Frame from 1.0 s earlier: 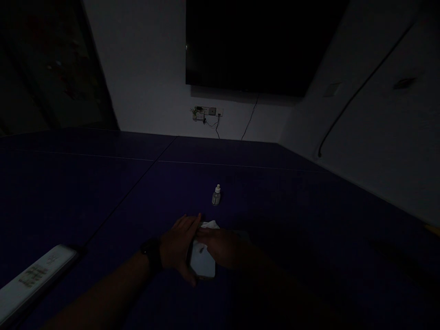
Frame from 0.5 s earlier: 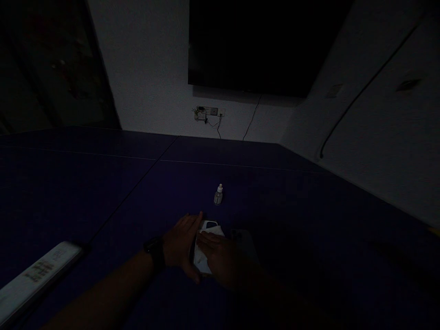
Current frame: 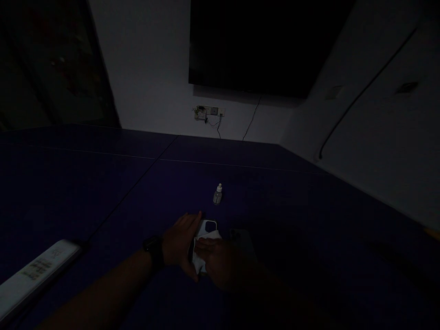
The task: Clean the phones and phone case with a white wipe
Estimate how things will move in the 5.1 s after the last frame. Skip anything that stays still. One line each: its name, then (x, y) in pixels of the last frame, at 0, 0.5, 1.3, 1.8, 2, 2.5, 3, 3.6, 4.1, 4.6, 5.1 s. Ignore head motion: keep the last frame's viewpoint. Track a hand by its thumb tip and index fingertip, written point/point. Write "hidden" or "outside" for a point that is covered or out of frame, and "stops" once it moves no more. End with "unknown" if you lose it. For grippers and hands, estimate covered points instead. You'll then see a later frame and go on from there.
white wipe: (203, 250) (203, 248) (202, 249) (216, 223) (211, 240) (209, 246) (210, 242) (211, 240) (212, 246) (211, 241) (212, 240)
right hand: (201, 263)/(192, 254) (203, 261)/(191, 248) (202, 267)/(194, 253) (220, 234)/(214, 227) (217, 259)/(207, 247) (214, 258)/(203, 253) (215, 249)/(207, 243) (216, 250)/(210, 247) (217, 257)/(212, 256) (215, 253)/(208, 247) (215, 256)/(205, 245)

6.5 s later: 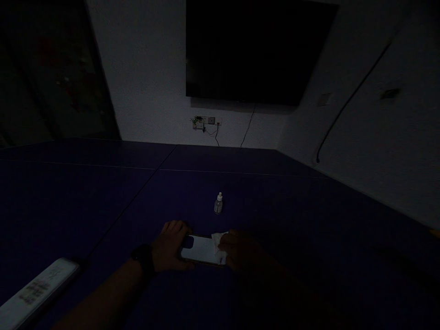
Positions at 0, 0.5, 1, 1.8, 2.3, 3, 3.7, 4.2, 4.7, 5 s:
white wipe: (219, 242) (219, 243) (220, 237) (219, 235) (210, 235) (209, 250) (212, 249) (215, 250) (212, 252) (211, 253)
left hand: (194, 274)/(193, 237) (191, 270)/(194, 229) (191, 270)/(195, 223) (191, 270)/(196, 228) (192, 270)/(196, 226) (191, 270)/(196, 222) (192, 269)/(195, 234) (191, 267)/(196, 229) stops
right hand: (227, 258)/(220, 253) (229, 254)/(217, 245) (224, 246)/(217, 240) (219, 244)/(216, 243) (212, 248)/(204, 242) (214, 255)/(205, 247) (212, 258)/(208, 250) (215, 245)/(205, 240) (216, 280)/(209, 260) (220, 263)/(206, 253)

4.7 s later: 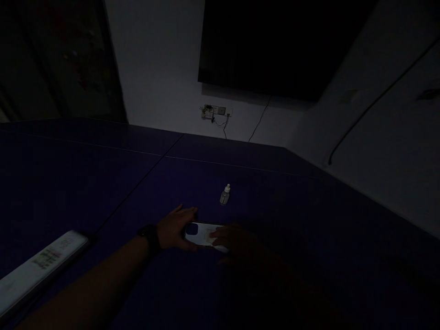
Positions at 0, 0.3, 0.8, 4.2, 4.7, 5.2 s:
left hand: (195, 253)/(201, 217) (195, 253)/(201, 218) (196, 253)/(199, 222) stops
right hand: (219, 267)/(213, 248) (223, 252)/(210, 241) (218, 248)/(204, 246) unknown

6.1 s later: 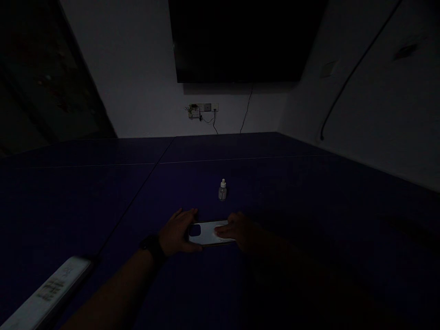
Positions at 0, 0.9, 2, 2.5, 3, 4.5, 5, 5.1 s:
white wipe: (218, 233) (212, 237) (195, 239) (195, 239) (207, 235) (219, 226) (226, 226) (228, 225)
right hand: (227, 239)/(214, 239) (219, 245)/(208, 246) (204, 246)/(193, 246) (205, 244)/(194, 247) (215, 239)/(204, 241) (227, 233)/(216, 232) (233, 231)/(224, 231) (236, 229)/(227, 230)

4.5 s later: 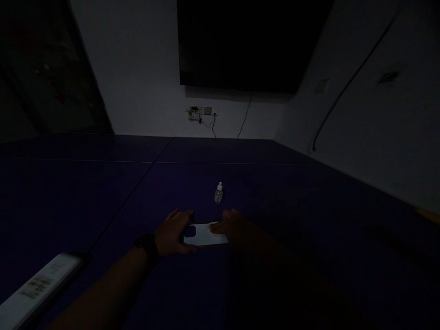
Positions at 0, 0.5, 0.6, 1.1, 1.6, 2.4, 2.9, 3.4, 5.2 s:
white wipe: (213, 228) (220, 228) (222, 227) (222, 227) (226, 236) (225, 240) (215, 242) (202, 242) (213, 227)
right hand: (220, 235)/(210, 234) (227, 233)/(218, 233) (229, 231)/(220, 232) (228, 230)/(224, 234) (232, 237)/(228, 245) (230, 244)/(221, 250) (221, 250)/(213, 254) (210, 247)/(200, 252) (219, 233)/(211, 237)

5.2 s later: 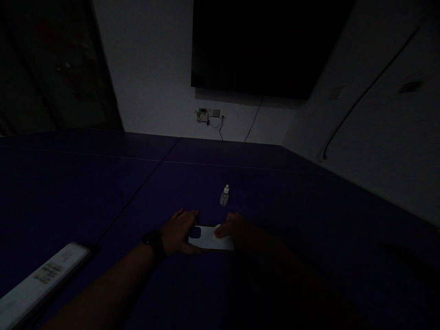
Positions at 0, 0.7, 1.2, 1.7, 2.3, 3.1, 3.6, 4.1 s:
white wipe: (218, 230) (208, 230) (206, 229) (212, 231) (220, 234) (229, 240) (222, 242) (211, 241)
right hand: (224, 237)/(215, 240) (218, 239)/(205, 238) (216, 239)/(203, 237) unknown

